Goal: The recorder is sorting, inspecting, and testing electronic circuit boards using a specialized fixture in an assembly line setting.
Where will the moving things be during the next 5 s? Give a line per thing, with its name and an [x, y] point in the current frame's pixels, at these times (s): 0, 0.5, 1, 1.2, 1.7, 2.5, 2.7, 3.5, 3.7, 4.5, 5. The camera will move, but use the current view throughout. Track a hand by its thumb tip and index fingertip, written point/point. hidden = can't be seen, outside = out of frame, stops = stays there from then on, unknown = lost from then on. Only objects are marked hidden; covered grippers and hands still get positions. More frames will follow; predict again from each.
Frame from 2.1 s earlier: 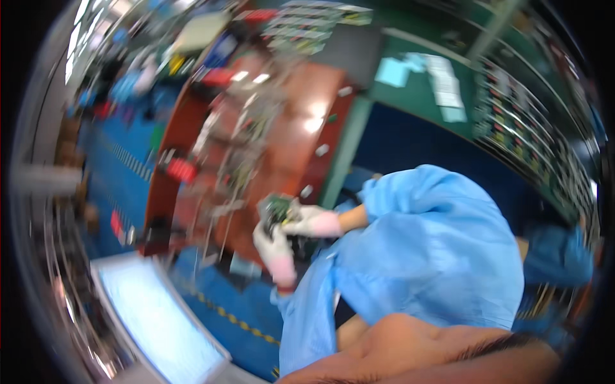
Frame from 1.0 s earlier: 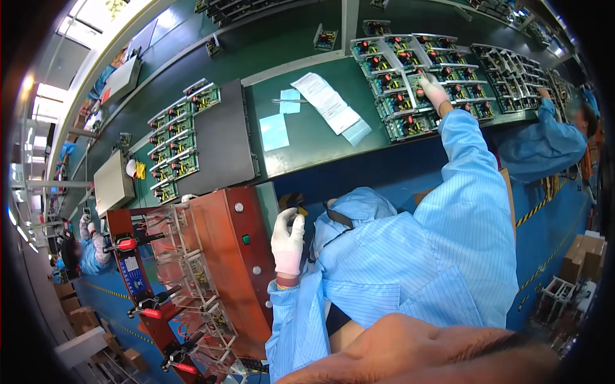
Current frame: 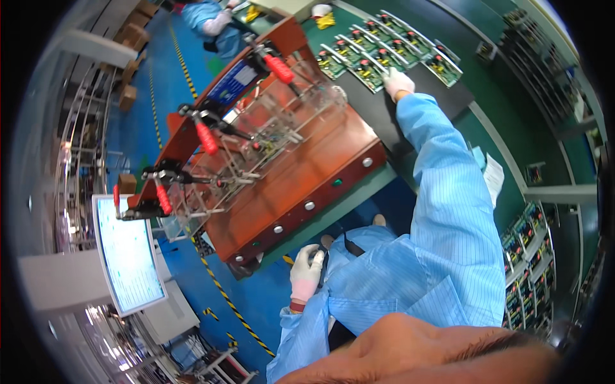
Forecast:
green circuit board with metal heat sink: [370, 75] [370, 144] [231, 236] [217, 230] [204, 212] [200, 211] stops
left hand: [320, 256]/[315, 248] [299, 255]/[295, 243] [265, 255]/[249, 239] [258, 242]/[238, 228] [245, 223]/[225, 210] [244, 222]/[228, 208] [243, 222]/[227, 209] [244, 222]/[228, 209] [252, 231]/[236, 218] [283, 216]/[283, 206] [296, 196]/[292, 197]
right hand: [382, 75]/[390, 76] [405, 151]/[405, 145] [251, 220]/[246, 208] [242, 223]/[226, 213] [111, 218]/[106, 208] [155, 217]/[151, 210] [157, 219]/[152, 211] [152, 233]/[146, 226] [166, 235]/[151, 229] [389, 264]/[389, 259] [377, 252]/[376, 248]

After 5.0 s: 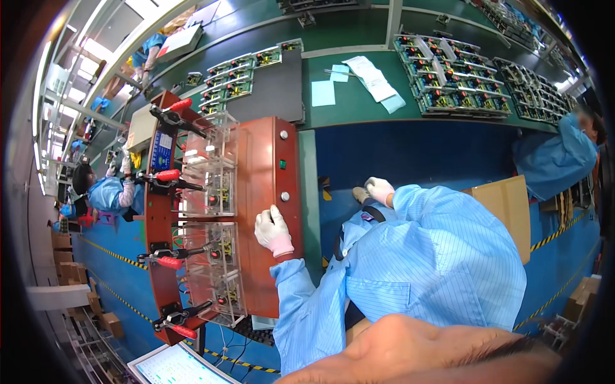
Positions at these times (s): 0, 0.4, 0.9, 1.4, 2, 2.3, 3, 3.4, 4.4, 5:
right hand: [370, 186]/[367, 187] [352, 184]/[350, 183] [364, 186]/[362, 186] [370, 188]/[368, 189] [368, 189]/[366, 190] [366, 190]/[364, 191] [364, 194]/[362, 195] [364, 194]/[362, 194] [372, 194]/[370, 194] [376, 101]/[382, 87]

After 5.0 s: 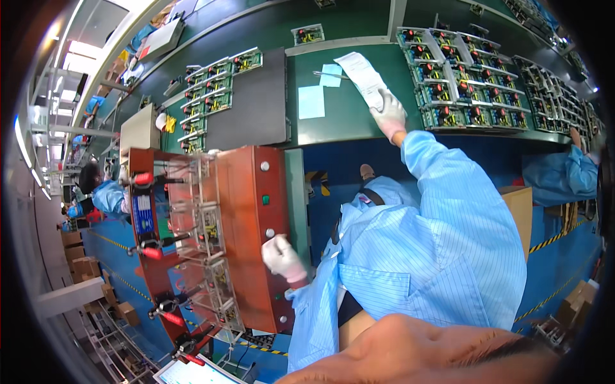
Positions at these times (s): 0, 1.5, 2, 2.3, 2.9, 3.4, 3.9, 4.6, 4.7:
strip of white labels on blue backing: [366, 81] [369, 73] [369, 73] [371, 81] [367, 87] [370, 95] [364, 89] [342, 94] [329, 87]
left hand: [280, 237]/[282, 238] [355, 121]/[346, 109] [366, 98]/[344, 85] [355, 104]/[338, 103] [358, 103]/[354, 108] [360, 120]/[361, 119] [349, 104]/[351, 97] [324, 111]/[326, 106] [310, 97]/[317, 95]
right hand: [374, 108]/[381, 91] [384, 79]/[390, 68] [380, 78]/[381, 67] [397, 87]/[398, 84] [378, 92]/[377, 102] [378, 81]/[367, 89] [380, 89]/[383, 73] [356, 49]/[343, 68] [353, 44]/[342, 64]

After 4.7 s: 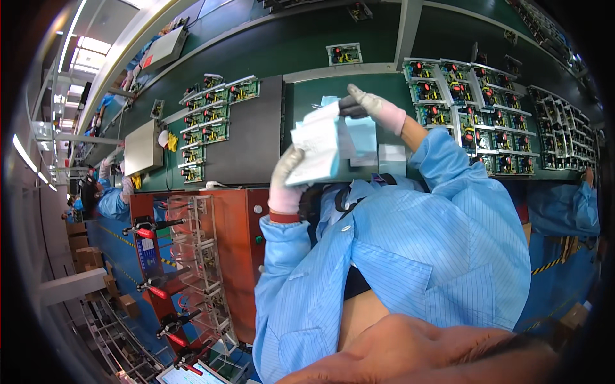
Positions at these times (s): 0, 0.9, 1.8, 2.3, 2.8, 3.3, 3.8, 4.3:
strip of white labels on blue backing: [317, 146] [319, 83] [259, 101] [259, 90] [266, 90] [291, 80] [363, 44] [326, 102]
left hand: [298, 152]/[307, 146] [307, 103]/[310, 93] [196, 99]/[200, 87] [228, 115]/[228, 94] [287, 103]/[285, 88] [303, 133]/[303, 123] [336, 159]/[313, 135] [255, 64]/[249, 49]
right hand: [348, 90]/[338, 105] [304, 48]/[307, 60] [222, 51]/[214, 41] [222, 20]/[213, 20] unknown

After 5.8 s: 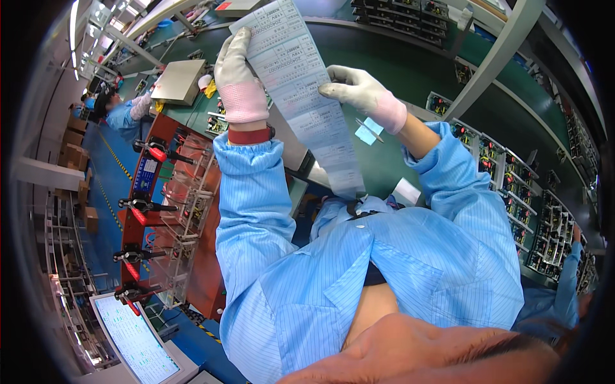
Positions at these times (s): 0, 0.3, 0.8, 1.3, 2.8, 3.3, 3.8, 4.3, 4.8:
strip of white labels on blue backing: [300, 91] [297, 94] [291, 97] [292, 109] [311, 103] [357, 96] [353, 109] [360, 95] [360, 120]
left hand: [238, 33]/[249, 30] [232, 39]/[240, 35] [221, 45]/[228, 42] [215, 55]/[219, 54] [210, 67]/[216, 64] [310, 97]/[333, 101] [337, 129]/[342, 125] [307, 95]/[346, 101] [345, 89]/[351, 86]
right hand: [322, 86]/[317, 85] [326, 101]/[321, 99] [332, 120]/[327, 115] [338, 139]/[335, 138] [367, 154]/[353, 141] [375, 70]/[367, 64] [377, 57]/[371, 51] [380, 87]/[371, 72] [382, 152]/[373, 133]

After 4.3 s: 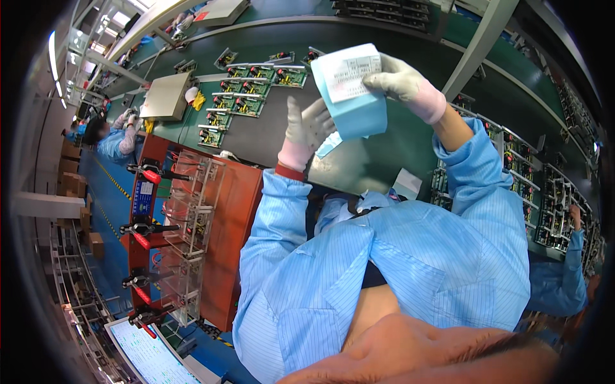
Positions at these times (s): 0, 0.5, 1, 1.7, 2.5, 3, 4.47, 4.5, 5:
strip of white labels on blue backing: [350, 91] [353, 117] [374, 132] [360, 174] [350, 150] stops
ballpoint pen: hidden hidden hidden hidden [363, 126] [402, 139] [408, 164] [409, 163] [387, 143]
left hand: [295, 98]/[336, 99] [333, 87]/[339, 83] [354, 148]/[365, 142] [348, 185]/[347, 167] [335, 161]/[339, 159] [368, 188]/[366, 173] [371, 194]/[373, 179] [371, 194]/[373, 179] [353, 179]/[356, 172]
right hand: [369, 81]/[358, 67] [378, 148]/[367, 129] [393, 111]/[373, 109] [381, 141]/[373, 148] [371, 131]/[377, 127] [394, 140]/[391, 139] [393, 160]/[390, 163] [394, 159]/[391, 163] [399, 146]/[405, 151]

